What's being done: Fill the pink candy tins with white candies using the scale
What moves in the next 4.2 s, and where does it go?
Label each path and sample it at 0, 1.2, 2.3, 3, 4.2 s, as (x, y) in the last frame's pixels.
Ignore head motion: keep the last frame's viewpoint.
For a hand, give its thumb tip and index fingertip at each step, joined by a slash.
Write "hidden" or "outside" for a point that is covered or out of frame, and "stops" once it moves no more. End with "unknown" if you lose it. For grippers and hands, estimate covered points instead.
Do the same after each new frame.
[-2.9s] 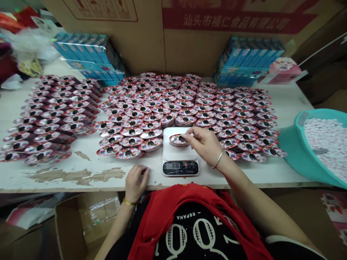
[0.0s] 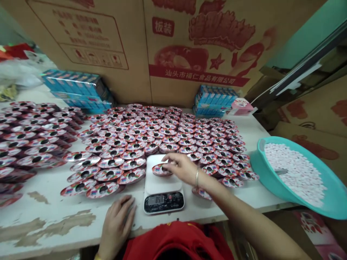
pink oval candy tin: (163, 170) (163, 170) (161, 178) (117, 196) (62, 170)
pink oval candy tin: (41, 160) (41, 160) (41, 160) (41, 160) (11, 165)
handful of white candies: hidden (182, 174) (173, 187) hidden (177, 184)
left hand: (134, 207)/(136, 198) (148, 199)/(145, 184) (158, 184)/(162, 177) (123, 199)/(120, 185) (25, 169)/(22, 168)
right hand: (166, 164)/(163, 163) (176, 163)/(180, 171) (171, 180)/(168, 180) (181, 163)/(176, 162) (177, 184)/(176, 175)

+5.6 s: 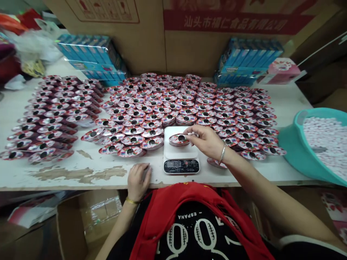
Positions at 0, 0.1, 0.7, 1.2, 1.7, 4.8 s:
pink oval candy tin: (80, 118) (80, 118) (80, 118) (80, 118) (80, 118) (70, 123)
left hand: (150, 170)/(149, 166) (150, 170)/(150, 165) (150, 169)/(149, 165) (150, 169)/(150, 165) (150, 169)/(150, 165) (70, 128)/(73, 125)
right hand: (186, 136)/(183, 136) (185, 135)/(182, 136) (183, 135)/(177, 135) (189, 124)/(187, 123) (181, 132)/(181, 133) (206, 137)/(204, 135)

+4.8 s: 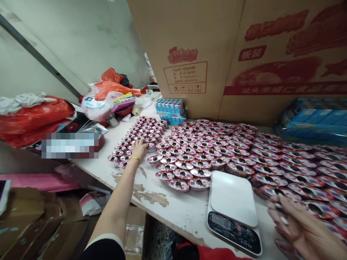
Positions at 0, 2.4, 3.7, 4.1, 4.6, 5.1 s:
pink oval candy tin: (147, 145) (237, 187) stops
handful of white candies: hidden hidden (265, 190) (257, 188) (248, 185) (271, 183)
left hand: (147, 149)/(149, 147) (195, 196)/(197, 190) (201, 208)/(202, 203) stops

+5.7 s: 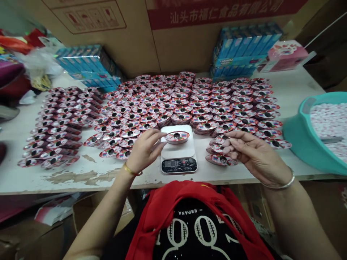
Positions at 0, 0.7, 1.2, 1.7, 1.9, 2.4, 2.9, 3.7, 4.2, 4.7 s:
pink oval candy tin: (177, 137) (77, 110) hidden hidden hidden hidden hidden hidden hidden hidden
pink oval candy tin: (81, 120) (81, 120) (81, 120) (69, 122) (76, 105) (175, 139) stops
handful of white candies: (230, 147) (225, 149) (218, 149) (210, 149) (207, 150) (205, 151) (192, 142) hidden hidden hidden
left hand: (166, 143)/(168, 135) (77, 118)/(73, 106) (75, 130)/(79, 122) (69, 120)/(68, 120) (81, 112)/(77, 111) (175, 142)/(175, 128) (140, 158)/(142, 156) unknown

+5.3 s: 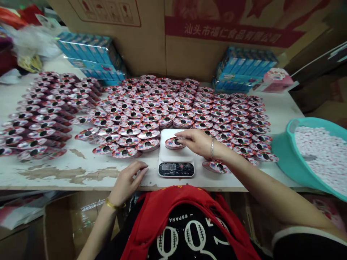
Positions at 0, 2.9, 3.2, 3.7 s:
pink oval candy tin: hidden (65, 97) (145, 125) (179, 141)
handful of white candies: hidden hidden (199, 149) (206, 153)
left hand: (147, 170)/(148, 168) (68, 103)/(68, 103) (145, 127)/(142, 116) (174, 146)/(175, 133)

